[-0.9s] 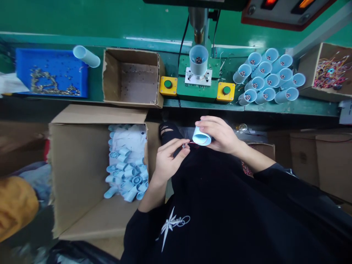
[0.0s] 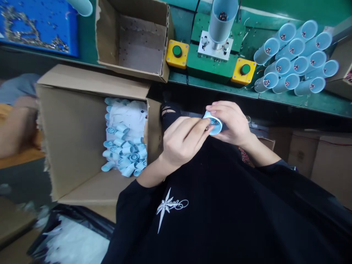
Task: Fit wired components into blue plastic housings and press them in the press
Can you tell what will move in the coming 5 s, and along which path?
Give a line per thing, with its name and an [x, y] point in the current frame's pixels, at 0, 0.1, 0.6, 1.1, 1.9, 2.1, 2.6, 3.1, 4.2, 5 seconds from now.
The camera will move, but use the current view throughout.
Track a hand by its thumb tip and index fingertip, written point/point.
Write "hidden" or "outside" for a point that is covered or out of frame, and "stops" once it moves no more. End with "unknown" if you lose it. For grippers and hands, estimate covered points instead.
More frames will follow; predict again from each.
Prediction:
light blue plastic housing: [213, 124] [213, 124] [211, 124] [213, 121] [213, 121] [213, 121] [209, 123] [216, 120] [321, 93] [298, 85]
small wired component: [210, 127] [213, 127] [209, 133] [211, 123] hidden hidden hidden [218, 120] hidden hidden
left hand: [210, 131]/[209, 122] [212, 132]/[212, 125] [209, 137]/[218, 137] [209, 126]/[208, 123] [211, 131]/[216, 126] [214, 131]/[219, 126] [211, 124]/[210, 124] [225, 123]/[227, 97] [209, 80]/[211, 70] [181, 68]/[188, 55]
right hand: [204, 135]/[205, 117] [205, 136]/[205, 116] [206, 136]/[206, 116] [206, 132]/[207, 114] [206, 129]/[207, 113] [207, 130]/[207, 113] [205, 130]/[204, 112] [211, 123]/[215, 110] [284, 94]/[303, 82] [238, 79]/[243, 70]

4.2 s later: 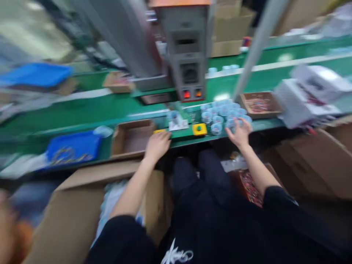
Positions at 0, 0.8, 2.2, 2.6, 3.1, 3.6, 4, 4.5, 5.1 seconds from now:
light blue plastic housing: [238, 122] [226, 124] stops
light blue plastic housing: [206, 109] [206, 109] hidden hidden hidden hidden hidden hidden [182, 116]
left hand: [173, 140]/[174, 136] [156, 141]/[159, 133] unknown
right hand: [220, 130]/[224, 122] [194, 133]/[194, 128] [192, 135]/[191, 131] [192, 134]/[191, 131] [193, 135]/[193, 131] [194, 134]/[196, 130] [172, 123]/[176, 111] unknown

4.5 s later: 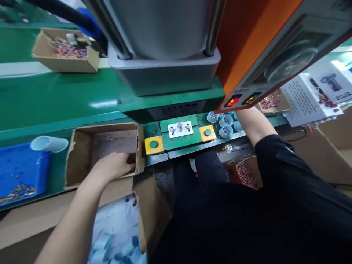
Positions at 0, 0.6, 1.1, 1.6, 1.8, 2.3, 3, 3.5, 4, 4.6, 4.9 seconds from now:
light blue plastic housing: hidden [199, 121] [181, 124] stops
left hand: [133, 165]/[133, 165] [132, 150]/[134, 148] [142, 147]/[144, 145] [152, 151]/[155, 147] [153, 152]/[156, 146] [162, 136]/[164, 135] [183, 122]/[179, 121] [181, 118]/[176, 124] unknown

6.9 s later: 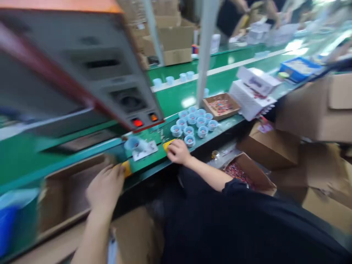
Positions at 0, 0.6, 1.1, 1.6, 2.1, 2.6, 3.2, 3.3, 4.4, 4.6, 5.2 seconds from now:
light blue plastic housing: [176, 131] [176, 131] [174, 129] [173, 127] [137, 142] [136, 139] [144, 135] [143, 140] [137, 143] stops
left hand: [123, 170]/[129, 172] [102, 195]/[103, 190] unknown
right hand: [167, 151]/[168, 151] [153, 151]/[152, 140] unknown

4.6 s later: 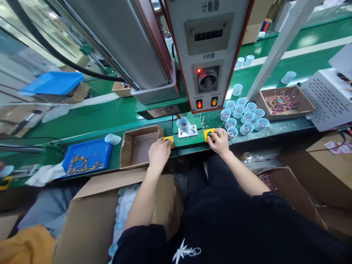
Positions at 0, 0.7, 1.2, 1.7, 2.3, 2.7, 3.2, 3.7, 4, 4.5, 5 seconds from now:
light blue plastic housing: [230, 106] [230, 106] [230, 106] hidden hidden hidden hidden hidden [222, 98] [217, 93] [220, 101]
left hand: [169, 142]/[171, 145] [180, 124]/[177, 123] [185, 122]/[181, 122] unknown
right hand: [208, 137]/[209, 136] [209, 138]/[209, 135] [209, 137]/[209, 135] [209, 137]/[210, 134] [209, 137]/[211, 134] [208, 137]/[211, 133] [183, 124]/[183, 113] [219, 100]/[217, 90] [224, 105]/[219, 93] [218, 99]/[216, 89] [217, 116]/[218, 111]

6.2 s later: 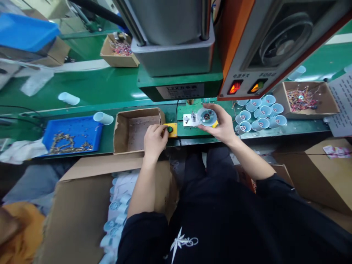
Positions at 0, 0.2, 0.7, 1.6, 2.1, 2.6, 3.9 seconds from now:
light blue plastic housing: [206, 117] [194, 114] [190, 110] [195, 114] [195, 114] [195, 114] hidden
left hand: [165, 129]/[168, 128] [166, 129]/[168, 129] [164, 128]/[167, 127] [178, 115]/[178, 115] [192, 110]/[187, 110] [176, 115]/[177, 118] [154, 135]/[153, 138]
right hand: [197, 129]/[204, 108] [187, 123]/[191, 103] [182, 117]/[190, 103] [216, 130]/[215, 129] [217, 130]/[216, 129] [218, 131]/[218, 131] [227, 72]/[236, 78]

